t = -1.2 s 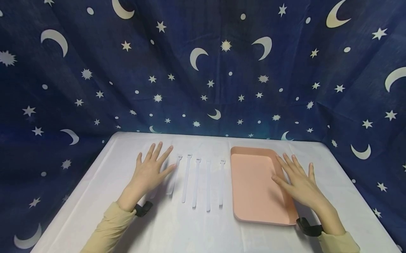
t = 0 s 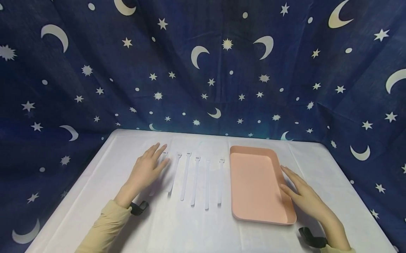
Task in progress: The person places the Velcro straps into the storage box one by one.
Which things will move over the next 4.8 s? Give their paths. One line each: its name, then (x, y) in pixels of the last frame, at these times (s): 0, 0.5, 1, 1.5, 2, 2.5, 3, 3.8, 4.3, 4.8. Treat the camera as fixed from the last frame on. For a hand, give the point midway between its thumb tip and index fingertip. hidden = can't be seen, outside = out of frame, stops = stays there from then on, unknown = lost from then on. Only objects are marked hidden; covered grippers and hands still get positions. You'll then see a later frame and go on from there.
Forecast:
right hand: (283, 176) (284, 179) (284, 182) (284, 183) stops

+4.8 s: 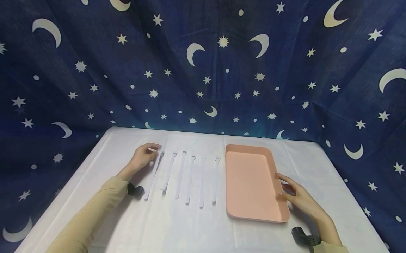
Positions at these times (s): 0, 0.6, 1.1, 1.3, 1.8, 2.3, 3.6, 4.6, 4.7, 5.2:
white Velcro strap: (154, 174) (151, 175) (150, 175) (150, 175) (150, 176) (159, 178) (197, 179) (232, 190) (235, 191) (249, 189)
left hand: (159, 150) (156, 150) (154, 150) (152, 150) (153, 147) (165, 146) (203, 151) (235, 160) (238, 161) (250, 160)

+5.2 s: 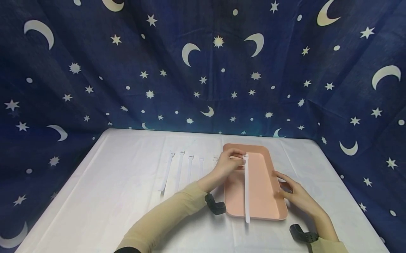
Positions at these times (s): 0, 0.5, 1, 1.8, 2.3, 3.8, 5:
white Velcro strap: (247, 188) (255, 184) (261, 184) (267, 182) stops
left hand: (247, 158) (254, 156) (261, 156) (264, 156) (265, 158) (258, 156) (230, 160)

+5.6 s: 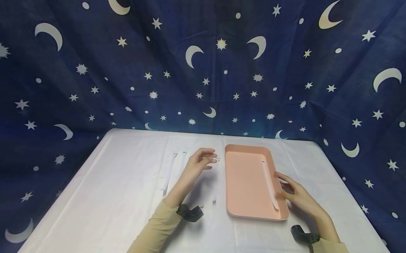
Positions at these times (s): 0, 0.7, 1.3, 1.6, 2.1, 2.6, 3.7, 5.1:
left hand: (215, 155) (185, 144) (169, 142) (164, 145) (165, 150) (169, 150) stops

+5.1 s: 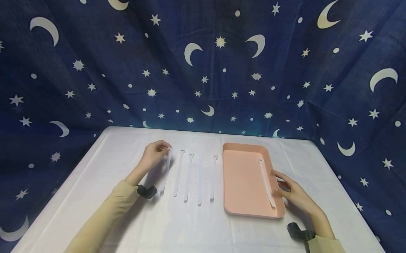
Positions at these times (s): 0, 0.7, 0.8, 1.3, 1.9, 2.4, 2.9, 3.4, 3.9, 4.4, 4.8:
white Velcro strap: (166, 170) (165, 170) (165, 170) (165, 171) (167, 171) (169, 171) (177, 168) (190, 170) (205, 170) (217, 172) (225, 172)
left hand: (169, 149) (171, 147) (172, 147) (173, 148) (177, 147) (180, 148) (188, 145) (199, 144) (212, 144) (224, 145) (230, 144)

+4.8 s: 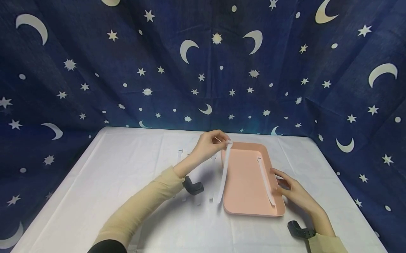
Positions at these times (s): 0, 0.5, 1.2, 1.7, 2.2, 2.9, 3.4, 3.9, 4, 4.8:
white Velcro strap: (225, 172) (234, 173) (245, 173) (251, 175) (256, 176) stops
left hand: (228, 143) (236, 142) (246, 144) (249, 147) (253, 150) (255, 154) (254, 156) stops

